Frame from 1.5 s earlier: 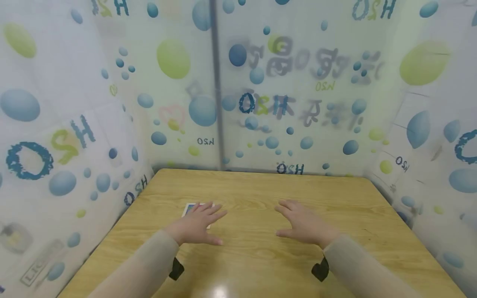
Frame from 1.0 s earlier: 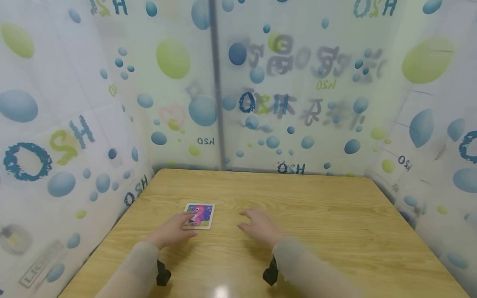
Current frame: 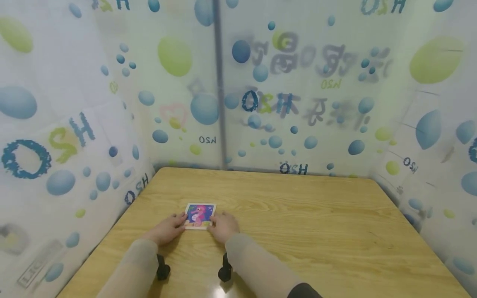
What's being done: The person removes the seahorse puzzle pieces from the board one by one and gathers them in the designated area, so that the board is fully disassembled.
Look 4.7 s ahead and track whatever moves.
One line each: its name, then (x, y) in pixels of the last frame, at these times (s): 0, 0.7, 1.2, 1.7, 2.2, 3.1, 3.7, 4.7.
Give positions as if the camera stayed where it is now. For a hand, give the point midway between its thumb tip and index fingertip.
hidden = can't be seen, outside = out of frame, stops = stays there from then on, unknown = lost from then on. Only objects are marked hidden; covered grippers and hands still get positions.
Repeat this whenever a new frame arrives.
white-framed seahorse puzzle board: (200, 216) (209, 220) (224, 221) (244, 223) (261, 225) (267, 228) stops
blue-green corner puzzle piece: (192, 209) (202, 212) (216, 213) (236, 214) (252, 216) (257, 219) stops
pink seahorse-head puzzle piece: (200, 209) (210, 212) (224, 213) (244, 214) (261, 217) (266, 220) stops
left hand: (182, 221) (191, 225) (207, 228) (228, 230) (244, 231) (252, 234) (262, 243) (266, 247)
right hand: (204, 223) (215, 227) (231, 229) (252, 231) (270, 234) (276, 237) stops

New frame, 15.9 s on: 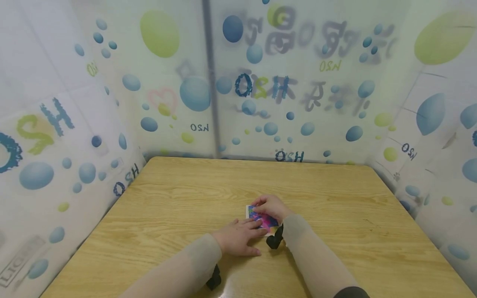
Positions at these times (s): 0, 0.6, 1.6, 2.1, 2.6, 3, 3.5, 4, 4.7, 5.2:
blue-green corner puzzle piece: (253, 210) (253, 209) (256, 201) (277, 194) (294, 194) (298, 198) stops
right hand: (248, 208) (247, 209) (252, 200) (272, 192) (291, 193) (295, 198) (296, 198) (296, 197) (282, 195) (264, 200)

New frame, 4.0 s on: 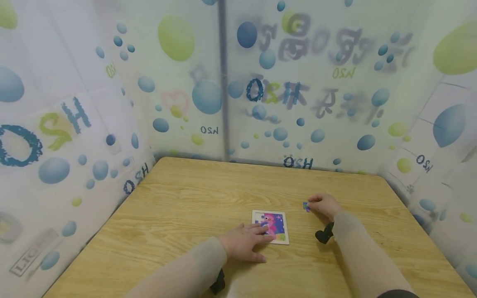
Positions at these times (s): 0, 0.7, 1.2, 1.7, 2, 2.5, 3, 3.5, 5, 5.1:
right hand: (304, 204) (290, 201) (271, 206) (260, 212) (259, 215) (259, 215) (258, 218) (258, 219) (260, 215) (260, 215)

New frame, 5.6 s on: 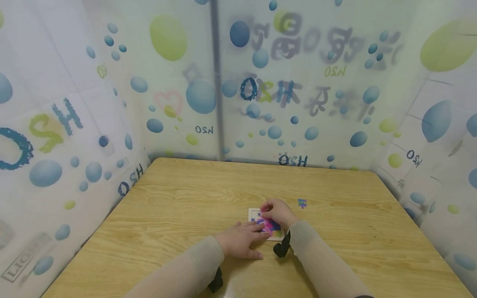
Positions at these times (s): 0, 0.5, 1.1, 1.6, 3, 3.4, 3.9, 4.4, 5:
pink seahorse-head puzzle piece: (264, 215) (264, 215) (265, 215) (264, 214) (265, 209) (273, 205) (300, 203) (315, 204) (316, 205)
right hand: (257, 213) (257, 213) (258, 212) (259, 213) (260, 209) (268, 204) (294, 201) (311, 205) (314, 203)

